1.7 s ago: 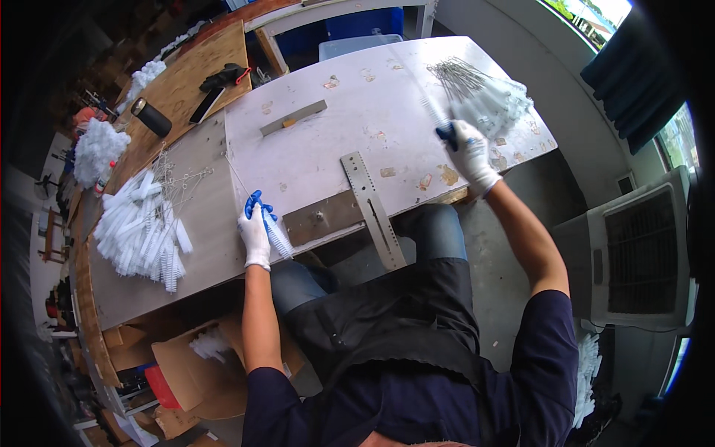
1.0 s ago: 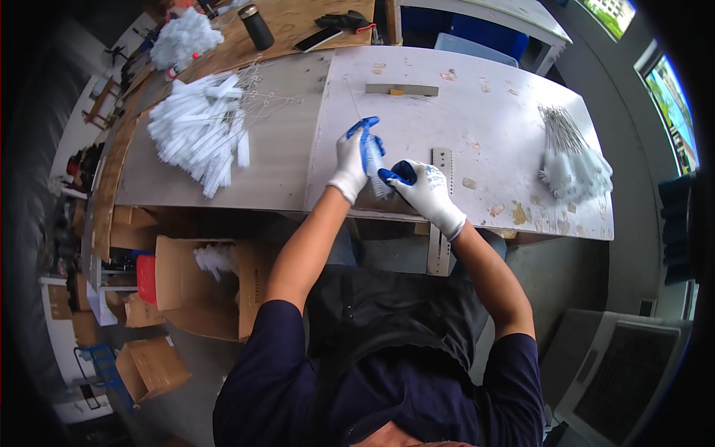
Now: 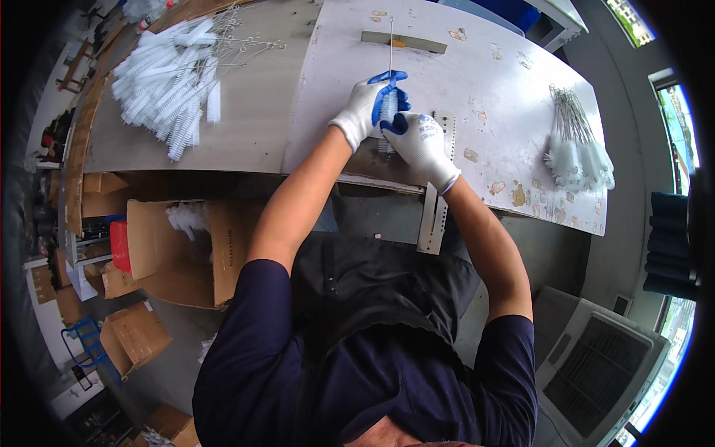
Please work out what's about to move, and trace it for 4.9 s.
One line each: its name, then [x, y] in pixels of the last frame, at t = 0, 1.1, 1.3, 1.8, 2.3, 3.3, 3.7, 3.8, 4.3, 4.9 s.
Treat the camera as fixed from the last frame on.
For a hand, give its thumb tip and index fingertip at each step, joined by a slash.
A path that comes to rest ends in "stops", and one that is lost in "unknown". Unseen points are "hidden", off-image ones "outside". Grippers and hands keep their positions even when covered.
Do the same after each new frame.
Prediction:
white bottle brush with wire handle: [389, 105] [427, 129] [401, 152] [421, 207] [378, 178] [361, 133] [386, 128] [378, 122] [374, 120] [383, 113]
left hand: [391, 81]/[402, 77] [411, 84]/[418, 81] [365, 129]/[373, 121] [403, 185]/[419, 192] [364, 186]/[366, 201] [344, 97]/[349, 86] [383, 82]/[392, 81] [360, 81]/[362, 82] [212, 95]/[206, 87] [189, 79]/[190, 68]
right hand: [381, 127]/[395, 129] [395, 163]/[399, 156] [396, 162]/[400, 155] [396, 151]/[408, 155] [403, 172]/[407, 151] [391, 174]/[401, 161] [384, 164]/[396, 152] [384, 160]/[396, 147] [387, 161]/[396, 145] [387, 153]/[397, 141]

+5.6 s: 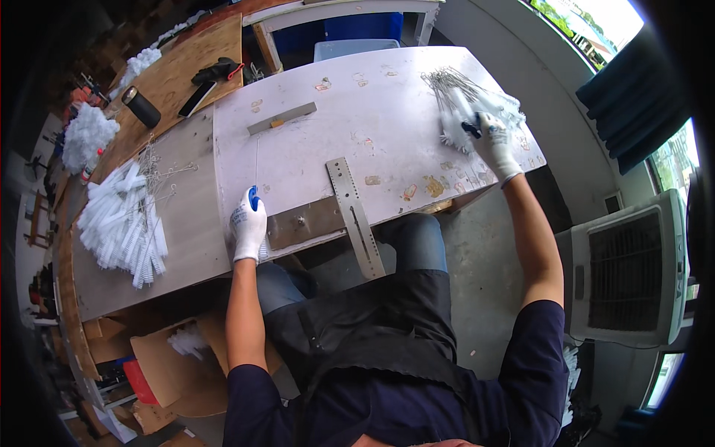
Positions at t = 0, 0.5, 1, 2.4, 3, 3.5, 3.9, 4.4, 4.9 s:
white bottle brush with wire handle: [257, 218] [260, 213] [278, 178] [288, 184] [287, 181] [322, 173] [339, 245] [312, 245] [303, 243]
left hand: [257, 200]/[250, 189] [251, 186]/[254, 178] [267, 161]/[276, 155] [277, 165]/[286, 158] [282, 168]/[290, 162] [319, 158]/[320, 159] [318, 243]/[328, 246] [307, 247]/[315, 260] [291, 257]/[298, 264]
right hand: [464, 127]/[473, 119] [340, 177]/[354, 179] [289, 196]/[293, 194] [298, 193]/[301, 191] [311, 223]/[294, 209] [312, 220]/[312, 208] [314, 219]/[321, 214] [303, 220]/[321, 224] [326, 230]/[325, 209]

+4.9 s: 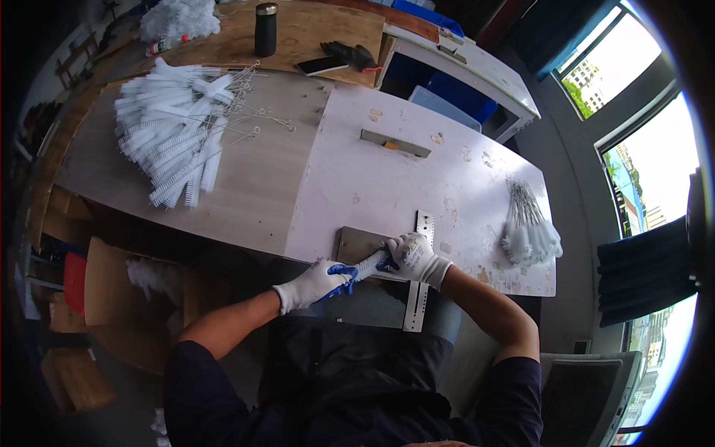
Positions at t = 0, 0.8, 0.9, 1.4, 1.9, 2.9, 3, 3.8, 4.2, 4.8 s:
white bottle brush with wire handle: [364, 268] [345, 235] [348, 233] [392, 222] [372, 218] [368, 220] [369, 219] [449, 215] [528, 235] hidden
white bottle brush with wire handle: hidden hidden hidden hidden hidden [312, 207] [322, 210] [336, 212] [321, 217] [328, 224]
left hand: [353, 276]/[354, 286] [330, 234]/[332, 216] [334, 224]/[336, 207] [394, 200]/[401, 199] [298, 179]/[294, 165] [316, 181]/[322, 173] [323, 183]/[329, 176] [335, 188]/[340, 179] [324, 189]/[331, 179] [330, 191]/[337, 181]
right hand: [386, 268]/[395, 249] [373, 256]/[384, 247] [374, 256]/[384, 247] [376, 268]/[386, 256] [375, 251]/[386, 244] [371, 248]/[384, 242] [371, 248]/[384, 242] [449, 243]/[457, 234] [523, 256]/[533, 247] [465, 257]/[473, 249]

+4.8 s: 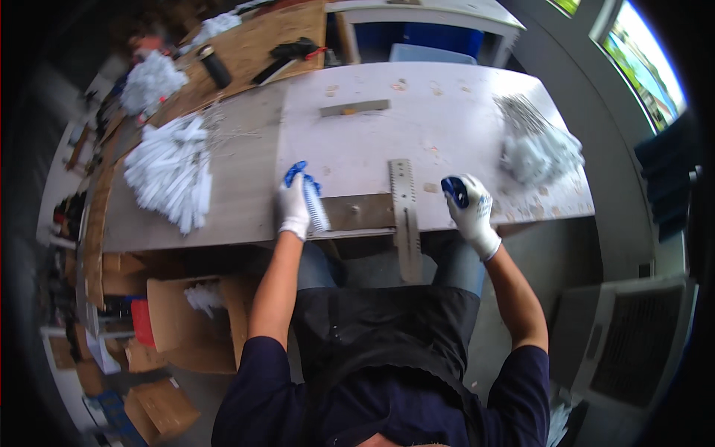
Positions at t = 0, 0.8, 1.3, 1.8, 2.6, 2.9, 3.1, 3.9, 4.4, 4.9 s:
white bottle brush with wire handle: [312, 201] [343, 167] [344, 166] [349, 168] [356, 166] [357, 166] [370, 164] [410, 237] [367, 232] [345, 226]
left hand: [302, 173]/[307, 163] [329, 147]/[337, 139] [336, 146]/[346, 143] [346, 152]/[354, 146] [355, 154]/[363, 148] [358, 155]/[364, 151] [373, 154]/[380, 152] [397, 233]/[410, 234] [360, 227]/[363, 241] [325, 237]/[322, 229]
right hand: [448, 192]/[453, 180] [355, 199]/[365, 203] [354, 186]/[360, 193] [353, 187]/[364, 189] [371, 214]/[356, 198] [371, 212]/[361, 199] [366, 213]/[366, 203] [371, 206]/[384, 207] [366, 215]/[378, 215] [369, 228]/[378, 210]

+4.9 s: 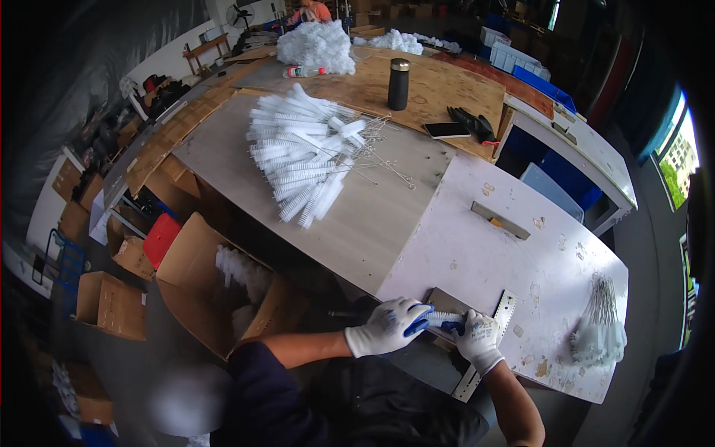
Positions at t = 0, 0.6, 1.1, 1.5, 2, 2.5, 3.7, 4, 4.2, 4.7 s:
white bottle brush with wire handle: [437, 320] [435, 290] [468, 292] [457, 279] [449, 296] [456, 291] hidden hidden hidden hidden
white bottle brush with wire handle: hidden hidden hidden hidden hidden [353, 121] [401, 232] [434, 236] [458, 265] [472, 266]
left hand: [421, 322]/[423, 314] [423, 267]/[428, 260] [476, 261]/[482, 257] [458, 245]/[452, 246] [365, 125]/[361, 113] [358, 133]/[356, 125] [402, 232]/[404, 223] [435, 242]/[433, 236] [458, 254]/[467, 253] [481, 248]/[488, 249]
right hand: [450, 329]/[466, 318] [452, 315]/[466, 312] [451, 327]/[461, 320] [450, 311]/[464, 308] [452, 326]/[462, 308] [453, 322]/[465, 306] [561, 326]/[570, 323] [477, 303]/[483, 304] [455, 293]/[462, 291] [468, 286]/[463, 295]

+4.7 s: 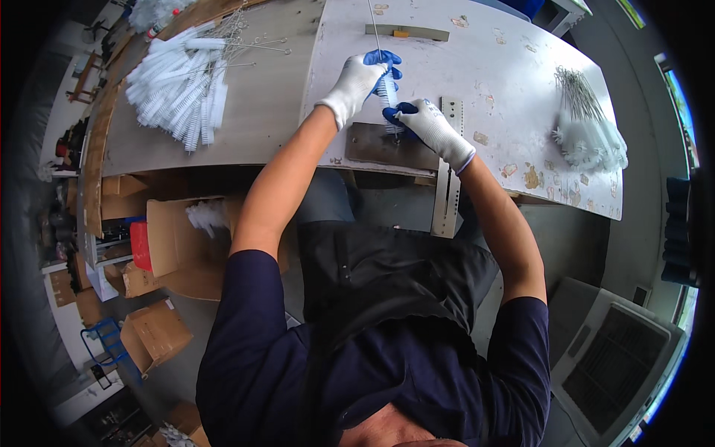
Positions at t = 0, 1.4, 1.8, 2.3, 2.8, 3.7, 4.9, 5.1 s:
white bottle brush with wire handle: [387, 87] [430, 119] [426, 179] [382, 171] [358, 154] [386, 114] stops
left hand: [387, 65]/[398, 62] [410, 82]/[417, 80] [411, 183]/[422, 191] [380, 171]/[385, 182] [338, 171]/[339, 156] [386, 94]/[395, 95] [233, 38]/[239, 28] [275, 48]/[278, 37]
right hand: [390, 109]/[393, 121] [410, 150]/[411, 146] [407, 149]/[411, 150] [387, 149]/[411, 150] [397, 164]/[410, 152] [389, 160]/[399, 153] [403, 155]/[409, 136] [399, 149]/[410, 137]

